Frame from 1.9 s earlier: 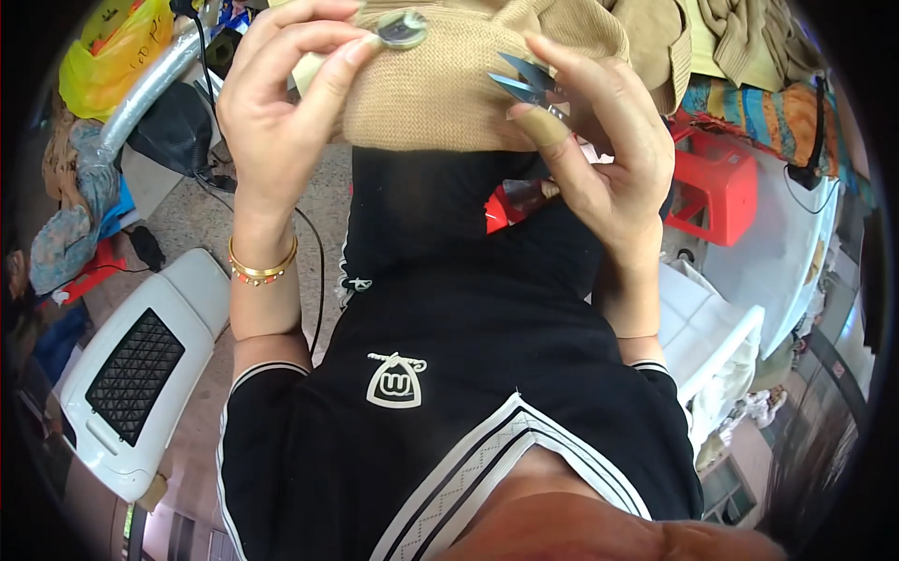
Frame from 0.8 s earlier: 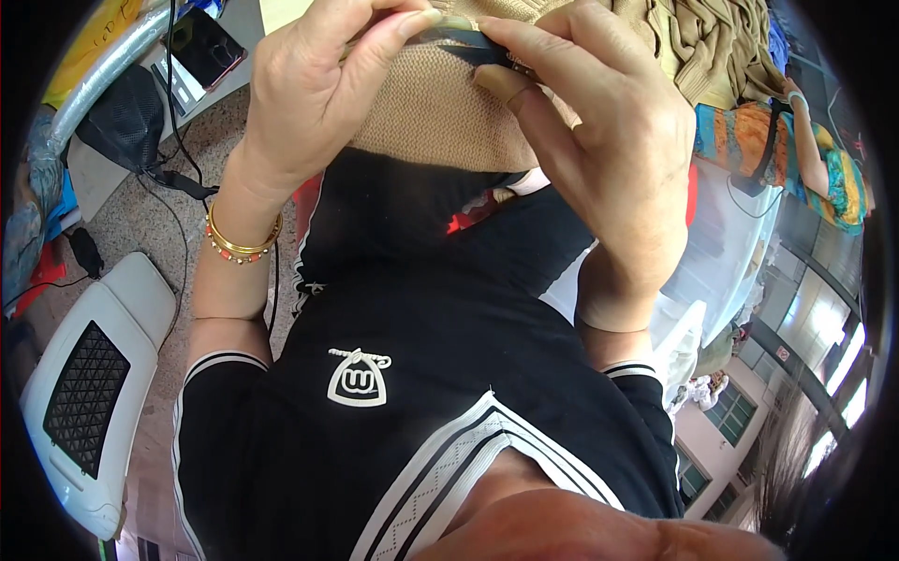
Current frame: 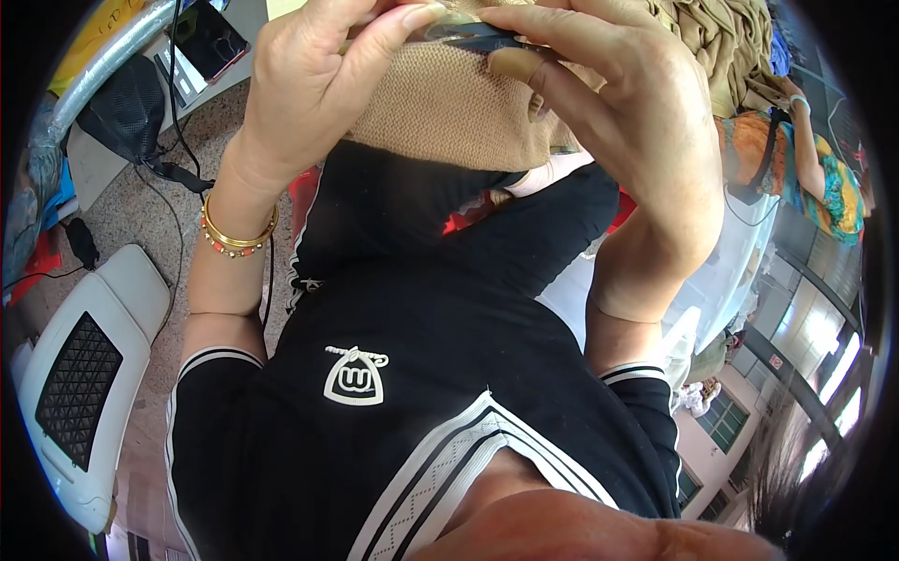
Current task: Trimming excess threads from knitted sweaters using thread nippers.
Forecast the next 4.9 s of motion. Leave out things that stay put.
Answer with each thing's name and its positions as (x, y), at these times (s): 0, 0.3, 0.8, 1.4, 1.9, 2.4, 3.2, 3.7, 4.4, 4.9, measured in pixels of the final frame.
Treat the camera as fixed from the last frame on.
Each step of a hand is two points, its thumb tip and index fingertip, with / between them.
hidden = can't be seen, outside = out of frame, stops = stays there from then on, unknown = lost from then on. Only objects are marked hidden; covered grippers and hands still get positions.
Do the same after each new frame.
metal thread nippers: (494, 41) (480, 33) (474, 39) hidden hidden hidden (537, 108) hidden hidden (567, 90)
tan knitted cardigan: (449, 101) (446, 101) (442, 103) (496, 86) (491, 81) (510, 87) (467, 105) (504, 97) (504, 102) (514, 120)
left hand: (402, 13)/(399, 5) (411, 12)/(406, 5) (391, 16)/(397, 7) (419, 55)/(427, 5) (332, 56)/(342, 13) (477, 36)/(470, 44) (465, 14)/(479, 4) (496, 26)/(507, 22) (475, 48)/(498, 38) (476, 96)/(487, 86)
right hand: (488, 47)/outside (489, 38)/outside (516, 69)/(506, 31) (774, 165)/(791, 145) (751, 369)/(753, 368) (704, 237)/(703, 224) (527, 128)/(558, 83) (611, 125)/(634, 100) (585, 140)/(605, 106) (564, 111)/(586, 66)

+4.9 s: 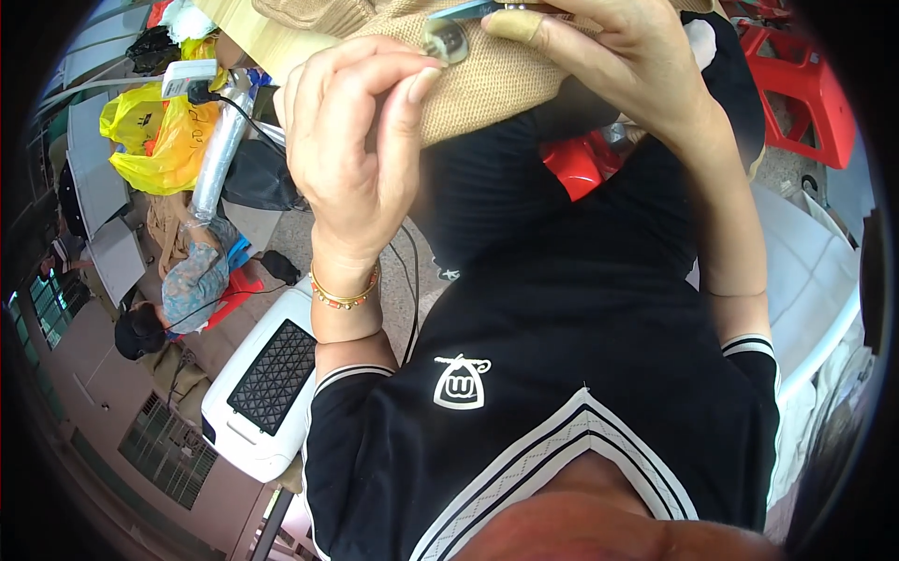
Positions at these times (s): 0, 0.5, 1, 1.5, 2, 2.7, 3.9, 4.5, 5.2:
metal thread nippers: (480, 10) (572, 74) (523, 60) (477, 38) (464, 32) (618, 68) (537, 19) (541, 37) (572, 53)
tan knitted cardigan: (485, 70) (494, 76) (468, 85) (454, 71) (454, 71) (427, 74) (477, 78) (469, 73) (477, 65)
left hand: (427, 76)/(421, 65) (426, 79)/(436, 67) (398, 13)/(398, 4) outside outside (299, 120)/(286, 102) (446, 19)/(442, 7) (433, 5)/(427, 1) (425, 50)/(409, 21)
right hand: (506, 30)/outside (572, 106)/(550, 41) (542, 86)/(528, 24) (491, 42)/(485, 5) (491, 30)/outside (595, 87)/(588, 27) (497, 25)/(473, 13) (535, 55)/(530, 2) (560, 61)/(549, 13)

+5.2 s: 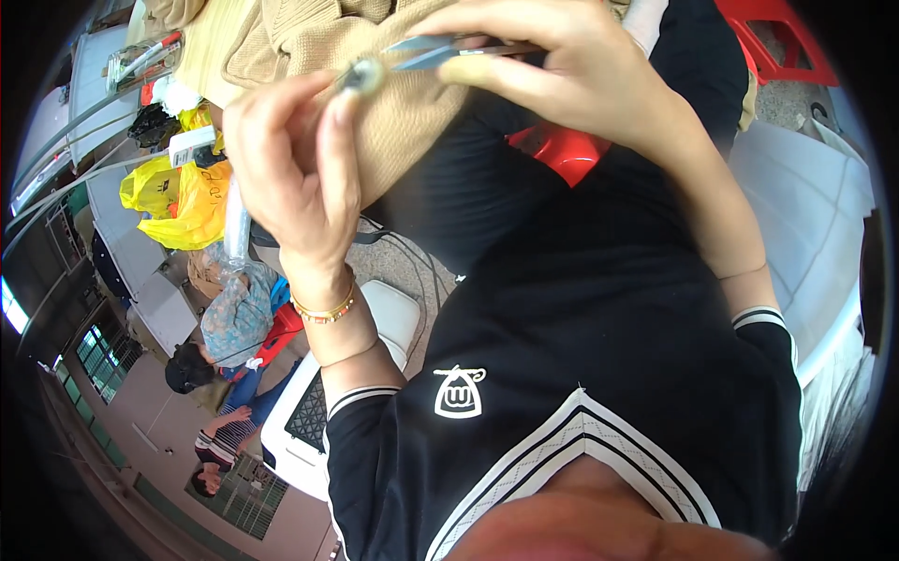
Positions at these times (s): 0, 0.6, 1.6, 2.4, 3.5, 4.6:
metal thread nippers: (457, 50) (533, 53) (445, 49) (336, 43) (346, 30) outside
tan knitted cardigan: (393, 91) (352, 95) (359, 92) (354, 97) (364, 91) (341, 96)
left hand: (346, 93)/(320, 78) (278, 140)/(255, 128) (299, 82)/(298, 80) (281, 62)/(277, 53) (286, 52)/(293, 40) (283, 269)/(241, 260)
right hand: (452, 62)/(417, 25) (529, 80)/(491, 39) (447, 82)/(397, 45) (351, 51)/(307, 15) (376, 23)/(321, 2) (491, 19)/outside

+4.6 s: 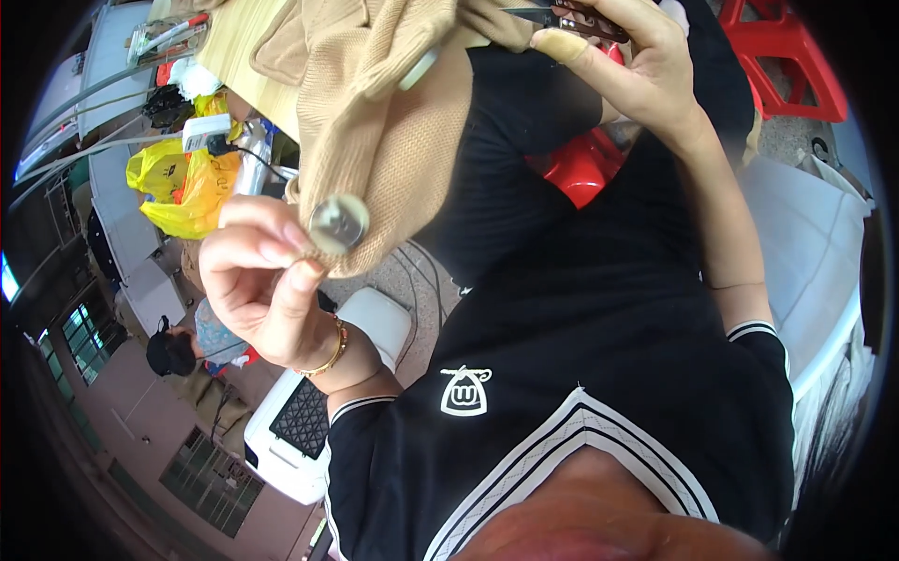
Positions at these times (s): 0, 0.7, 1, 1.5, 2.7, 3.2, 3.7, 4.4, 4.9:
metal thread nippers: (565, 18) (554, 46) (522, 37) (452, 9) (438, 54) (429, 47) (435, 49) (411, 25) (402, 36)
tan knitted cardigan: (393, 98) (391, 92) (392, 79) (412, 85) (397, 111) (397, 109) (412, 84) (404, 101) (406, 101)
left hand: (312, 266)/(269, 251) (298, 66)/(306, 50) (320, 51)/(311, 23) (354, 46)/outside (356, 56)/(359, 15) (351, 52)/(348, 25) (350, 58)/(343, 42) stops
right hand: (542, 46)/outside (535, 68)/(505, 17) (505, 65)/(473, 11) (415, 42)/(415, 3) (429, 40)/(394, 33) (419, 47)/(394, 37) (424, 56)/(405, 35) (422, 29)/outside (424, 39)/(377, 1)

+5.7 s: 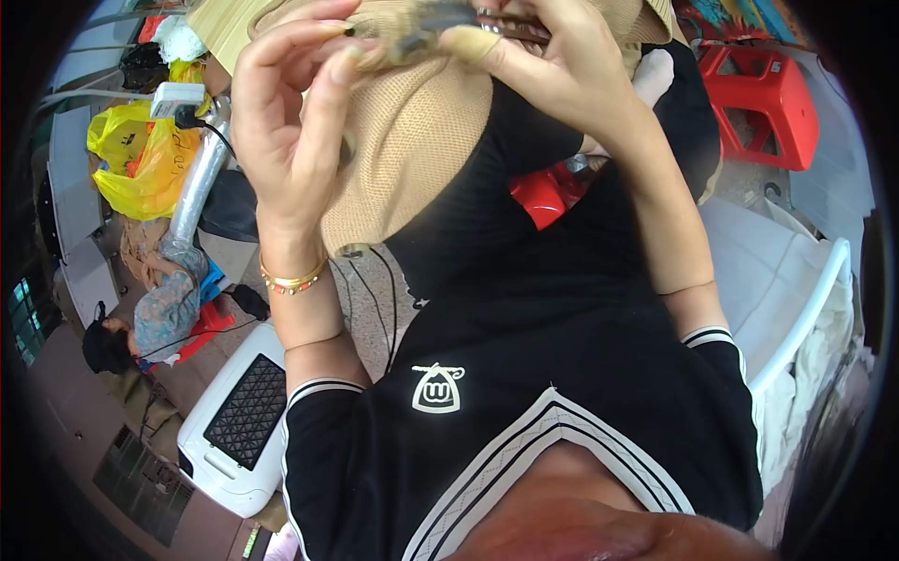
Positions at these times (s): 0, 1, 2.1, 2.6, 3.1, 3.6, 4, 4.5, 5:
metal thread nippers: (478, 20) (657, 140) (740, 115) (684, 95) (481, 243) (433, 226) (433, 214) (446, 222) (386, 265)
tan knitted cardigan: (414, 105) (486, 135) (496, 137) (488, 149) (425, 207) (404, 197) (405, 197) (430, 153) (372, 220)
left hand: (336, 64)/(320, 23) (315, 207)/(326, 213) (356, 211)/(332, 186) (359, 218)/(344, 191) (411, 248)/(370, 231) (413, 224)/(392, 218) (380, 226)/(360, 219) (341, 212)/(384, 210) (329, 264)/(331, 240)
right hand: (451, 49)/outside (615, 121)/(625, 80) (705, 107)/(719, 61) (673, 101)/(680, 58) (483, 252)/(465, 220) (456, 229)/(432, 212) (462, 214)/(437, 211) (456, 228)/(425, 216) (409, 267)/(362, 262)

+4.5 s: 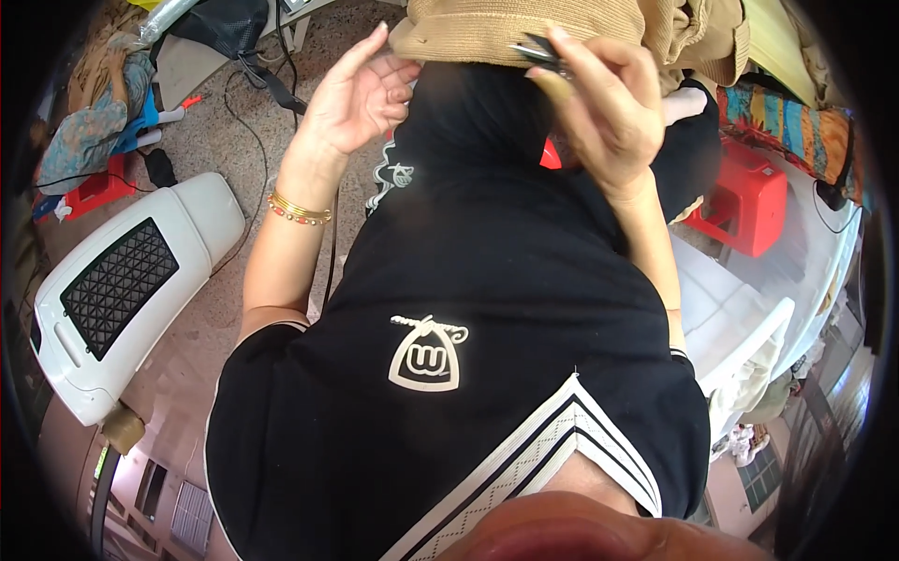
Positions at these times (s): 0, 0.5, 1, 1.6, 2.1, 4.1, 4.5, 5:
metal thread nippers: (545, 56) (469, 48) (453, 54) (684, 94) hidden (684, 189) (688, 178) (699, 177)
tan knitted cardigan: (506, 28) (455, 19) (440, 26) outside (696, 1) hidden hidden hidden
left hand: (374, 31)/(415, 57) (363, 39)/(384, 18) (372, 50)/(390, 20) unknown
right hand: (533, 76)/(549, 29) (477, 75)/(462, 18) (476, 77)/(470, 23) (648, 54)/(699, 38) unknown

